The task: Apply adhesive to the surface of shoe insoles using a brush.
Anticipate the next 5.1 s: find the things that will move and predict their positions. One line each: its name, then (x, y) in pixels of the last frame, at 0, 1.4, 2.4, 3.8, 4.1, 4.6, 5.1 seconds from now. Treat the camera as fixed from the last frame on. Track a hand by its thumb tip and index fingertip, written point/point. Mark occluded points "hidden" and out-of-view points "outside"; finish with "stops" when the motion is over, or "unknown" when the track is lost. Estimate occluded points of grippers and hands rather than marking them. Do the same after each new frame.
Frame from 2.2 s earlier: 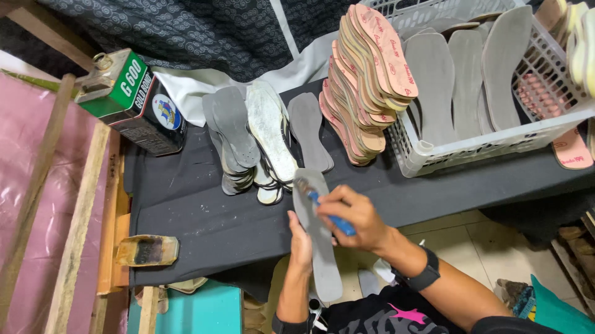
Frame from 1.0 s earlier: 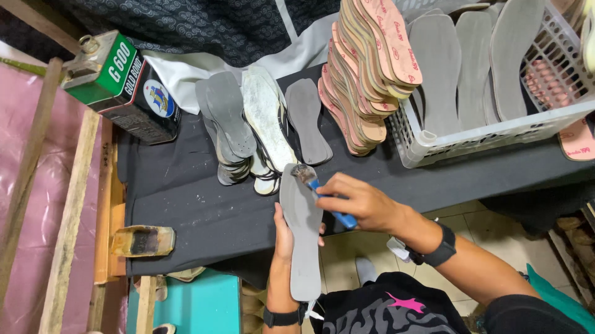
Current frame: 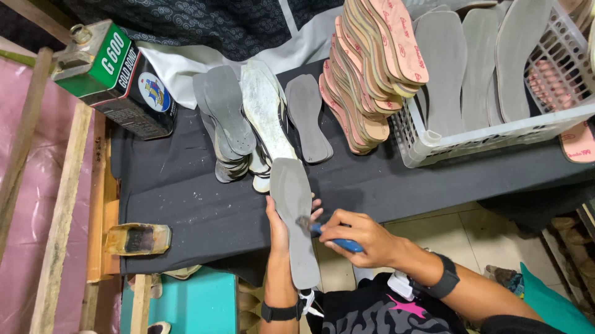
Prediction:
blue-handled glue brush: (330, 235) (340, 202) (342, 208) (335, 244) (331, 202) (338, 228) (336, 236)
gray foam insole: (297, 223) (302, 233) (309, 237) (291, 210) (295, 208) (294, 212) (285, 206)
left hand: (266, 198)/(304, 187) (274, 207)/(312, 200) (280, 209)/(320, 205) (259, 199)/(297, 180) (267, 198)/(299, 184) (265, 201)/(300, 190) (254, 196)/(290, 184)
right hand: (329, 244)/(325, 237) (336, 212)/(331, 206) (336, 219)/(332, 215) (334, 256)/(329, 248) (328, 208)/(328, 201) (333, 243)/(332, 235) (334, 250)/(331, 245)

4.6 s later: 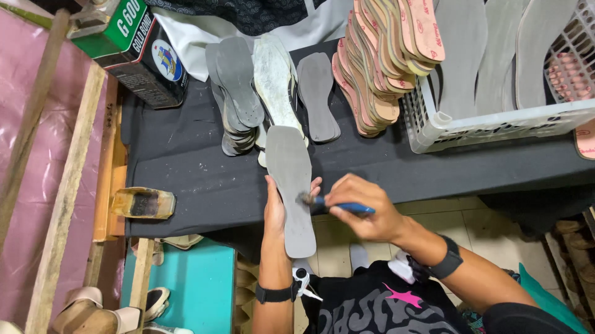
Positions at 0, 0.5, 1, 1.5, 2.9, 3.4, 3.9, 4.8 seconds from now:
blue-handled glue brush: (336, 203) (333, 210) (321, 229) (290, 247) (218, 262) (224, 271) (248, 262) (288, 245)
gray foam insole: (293, 190) (285, 183) (274, 177) (242, 184) (191, 195) (197, 201) (228, 202) (286, 210)
left hand: (265, 176)/(301, 169) (254, 170)/(291, 162) (242, 168)/(280, 159) (211, 180)/(248, 166) (159, 193)/(197, 177) (166, 197)/(202, 181) (199, 194)/(235, 183) (264, 199)/(293, 192)
right hand: (329, 217)/(329, 209) (330, 223)/(328, 218) (321, 233)/(318, 228) (294, 252)/(291, 247) (217, 271)/(210, 267) (221, 282)/(215, 278) (247, 272)/(242, 266) (284, 251)/(279, 246)

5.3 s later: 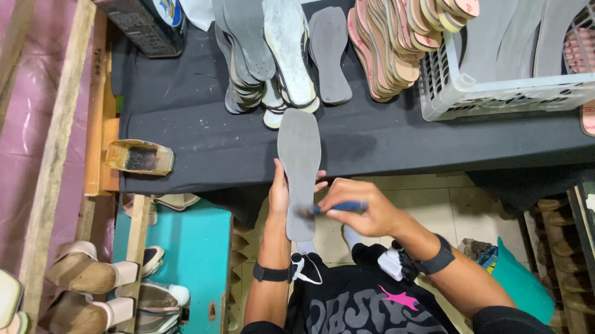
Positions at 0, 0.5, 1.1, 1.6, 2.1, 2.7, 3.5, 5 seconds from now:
blue-handled glue brush: (331, 208) (363, 197) (323, 202) (160, 156) (120, 165) (129, 166) stops
gray foam insole: (300, 174) (316, 168) (252, 179) (169, 229) (146, 234) (144, 220) (281, 144) outside
left hand: (274, 161)/(307, 156) (289, 159)/(324, 153) (219, 177)/(250, 162) (131, 232)/(166, 209) (105, 235)/(141, 215) (102, 220)/(137, 198) (253, 121)/(296, 120) (518, 52)/(521, 44)
right hand: (328, 217)/(325, 213) (365, 199)/(361, 195) (319, 206)/(313, 205) (155, 162)/(148, 155) (128, 180)/(98, 175) (156, 194)/(121, 178) (305, 147)/(308, 118) outside

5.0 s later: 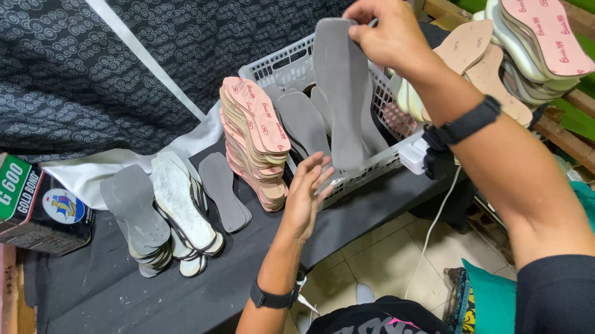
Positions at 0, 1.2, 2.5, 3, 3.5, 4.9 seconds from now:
gray foam insole: (343, 93) (343, 123) (328, 118) (328, 118) (328, 118) hidden
gray foam insole: (223, 192) (223, 192) (223, 192) (217, 191) (226, 186) outside
left hand: (315, 168)/(322, 155) (310, 190)/(320, 183) (198, 251)/(213, 237) (118, 309)/(138, 293) (111, 308)/(130, 296) outside
right hand: (349, 33)/(346, 23) (343, 81)/(335, 75) (266, 194)/(258, 185) (225, 209)/(232, 200) (225, 216)/(244, 199) outside

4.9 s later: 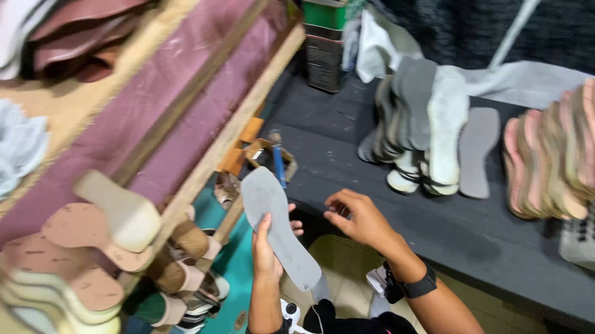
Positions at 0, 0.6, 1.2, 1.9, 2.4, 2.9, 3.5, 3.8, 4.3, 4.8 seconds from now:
blue-handled glue brush: (278, 158) (263, 150) (276, 144) (268, 159) (267, 154) (273, 153) (325, 165) (368, 171) (434, 200) (501, 220)
gray foam insole: (279, 228) (235, 215) (240, 199) (239, 197) (240, 198) (244, 200) (281, 204) (318, 209) (374, 222) (405, 246)
left hand: (266, 214)/(281, 202) (228, 197)/(247, 192) (234, 183)/(252, 179) (233, 181)/(251, 178) (234, 182)/(253, 178) (220, 181)/(256, 175) (262, 184)/(292, 181) (305, 186)/(331, 196) (357, 193)/(385, 207) (380, 210)/(414, 223)
right hand: (327, 216)/(328, 205) (282, 179)/(257, 162) (279, 156)/(277, 150) (268, 165)/(269, 159) (265, 159)/(267, 153) (277, 160)/(278, 154) (331, 166)/(334, 163) (370, 172)/(369, 167) (430, 200)/(431, 196) (495, 220)/(497, 215)

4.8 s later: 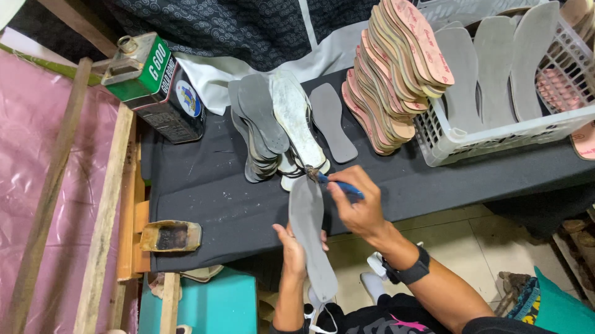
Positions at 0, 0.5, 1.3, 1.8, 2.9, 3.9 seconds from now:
blue-handled glue brush: (334, 183) (355, 201) (376, 193) (370, 214) (373, 184) (360, 221)
gray foam insole: (311, 238) (318, 236) (332, 231) (328, 226) (335, 229) (331, 234)
left hand: (272, 225)/(311, 212) (272, 232)/(316, 212) (302, 211)/(333, 207) (299, 209)/(327, 202) (308, 205)/(336, 205) (297, 213)/(329, 209)
right hand: (333, 184)/(332, 179) (354, 209)/(351, 202) (375, 205)/(373, 197) (368, 225)/(367, 217) (372, 189)/(370, 183) (361, 225)/(358, 220)

